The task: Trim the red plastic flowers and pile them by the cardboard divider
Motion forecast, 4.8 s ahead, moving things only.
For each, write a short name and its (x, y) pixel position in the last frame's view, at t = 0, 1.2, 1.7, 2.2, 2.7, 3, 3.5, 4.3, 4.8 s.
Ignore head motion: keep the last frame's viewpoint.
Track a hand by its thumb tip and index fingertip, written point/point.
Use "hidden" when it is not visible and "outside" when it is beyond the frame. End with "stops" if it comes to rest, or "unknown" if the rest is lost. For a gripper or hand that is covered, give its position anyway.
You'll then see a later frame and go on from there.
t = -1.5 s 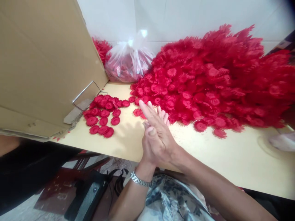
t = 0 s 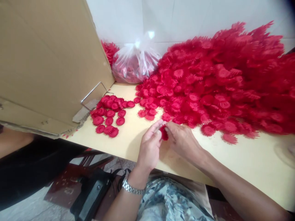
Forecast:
stack of red plastic flowers: (164, 133) (157, 135) (158, 134) (161, 127) (166, 127) (161, 123) (171, 117) (169, 116) (168, 117)
left hand: (160, 128)/(162, 119) (163, 129)/(162, 130) (156, 122)/(159, 134) (165, 120)/(165, 125) (165, 118)/(168, 126) (160, 118)/(165, 120) (172, 110)/(174, 115) (169, 111)/(174, 114) (168, 113)/(170, 118)
right hand: (170, 132)/(165, 134) (166, 118)/(167, 123) (165, 120)/(166, 125) (169, 115)/(169, 113) (164, 120)/(162, 124) (161, 125)/(160, 123) (173, 112)/(168, 115) (167, 116)/(168, 115) (169, 114)/(166, 120)

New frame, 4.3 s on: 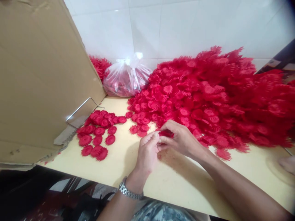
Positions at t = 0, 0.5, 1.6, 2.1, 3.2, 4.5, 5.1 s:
stack of red plastic flowers: (161, 136) (161, 137) (160, 135) (164, 137) (161, 140) (162, 146) (164, 140)
left hand: (162, 132)/(166, 135) (161, 133)/(163, 139) (158, 130)/(159, 137) (161, 134)/(166, 136) (162, 133)/(160, 139) (160, 131)/(160, 144) (168, 139)/(166, 142)
right hand: (160, 135)/(161, 134) (162, 133)/(159, 139) (175, 120)/(173, 113) (164, 131)/(162, 135) (170, 125)/(166, 126) (161, 139)/(162, 142) (183, 115)/(179, 108)

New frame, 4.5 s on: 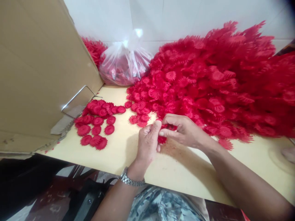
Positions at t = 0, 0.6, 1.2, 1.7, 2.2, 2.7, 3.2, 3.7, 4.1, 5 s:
stack of red plastic flowers: (162, 136) (164, 130) (162, 135) (164, 131) (161, 132) (165, 128) (164, 128) (163, 133) (165, 129) (160, 130)
left hand: (160, 121)/(160, 134) (169, 129)/(167, 132) (161, 122)/(162, 133) (168, 128)/(168, 131) (161, 122)/(159, 134) (171, 128)/(168, 131) (168, 127)/(167, 129) (162, 123)/(160, 134) (167, 126)/(165, 134) (162, 122)/(159, 132)
right hand: (162, 129)/(162, 132) (186, 104)/(182, 96) (161, 132)/(163, 131) (191, 99)/(187, 95) (159, 134)/(162, 129) (169, 122)/(168, 126) (190, 103)/(186, 105) (164, 126)/(167, 127) (168, 121)/(167, 126) (172, 115)/(167, 115)

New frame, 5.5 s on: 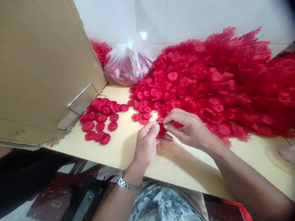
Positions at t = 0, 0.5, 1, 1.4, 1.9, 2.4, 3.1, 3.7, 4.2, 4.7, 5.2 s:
stack of red plastic flowers: (161, 130) (157, 134) (162, 137) (165, 140) (157, 136) (160, 141) (156, 136) (159, 139) (159, 136) (159, 137) hidden
left hand: (163, 124)/(164, 129) (162, 130)/(163, 134) (162, 128)/(163, 137) (163, 130)/(169, 139) (161, 132)/(161, 137) (158, 127)/(161, 142) (159, 131)/(157, 139) (153, 128)/(160, 144) (154, 131)/(164, 140) (152, 131)/(157, 141) unknown
right hand: (166, 126)/(166, 128) (166, 129)/(164, 133) (166, 131)/(166, 134) (165, 132)/(166, 136) (175, 107)/(171, 106) (161, 137)/(163, 138) (178, 110)/(174, 109) (160, 139)/(163, 139) (166, 132)/(166, 139) (190, 99)/(188, 103) (154, 115)/(146, 109)

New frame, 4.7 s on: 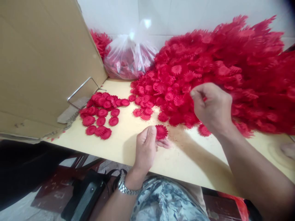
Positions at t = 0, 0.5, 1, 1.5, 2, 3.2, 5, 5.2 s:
stack of red plastic flowers: (161, 132) hidden hidden hidden hidden (155, 135) (163, 135) (162, 134)
single red plastic flower: hidden (201, 144) (201, 144) (201, 144) (201, 144) (209, 106) hidden hidden
right hand: (194, 94)/(192, 98) (157, 110)/(147, 104) (150, 109)/(148, 92) (153, 110)/(152, 88) (149, 118)/(147, 92) (201, 102)/(198, 105) (214, 143)/(202, 132) (167, 149)/(154, 136)

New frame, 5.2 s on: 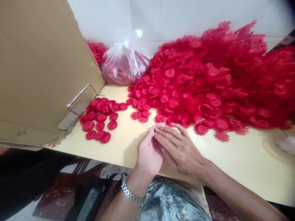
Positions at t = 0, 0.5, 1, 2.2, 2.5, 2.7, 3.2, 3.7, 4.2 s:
stack of red plastic flowers: (158, 135) (154, 133) (153, 138) (157, 147) (157, 138) (153, 140) (153, 140) (155, 144) (154, 139)
left hand: (153, 128)/(161, 125) (153, 129)/(158, 124) (157, 138)/(157, 131) (157, 131)/(158, 145) (156, 131)/(156, 141) (154, 127)/(156, 138) (158, 136)/(157, 134) (157, 133)/(157, 142) (162, 137)/(161, 136)
right hand: (163, 148)/(151, 137) (166, 147)/(154, 134) (174, 139)/(164, 129) (158, 140)/(159, 139) (163, 124)/(161, 128) (182, 95)/(174, 96) (171, 112)/(165, 110) (158, 136)/(157, 136) (168, 118)/(166, 122)

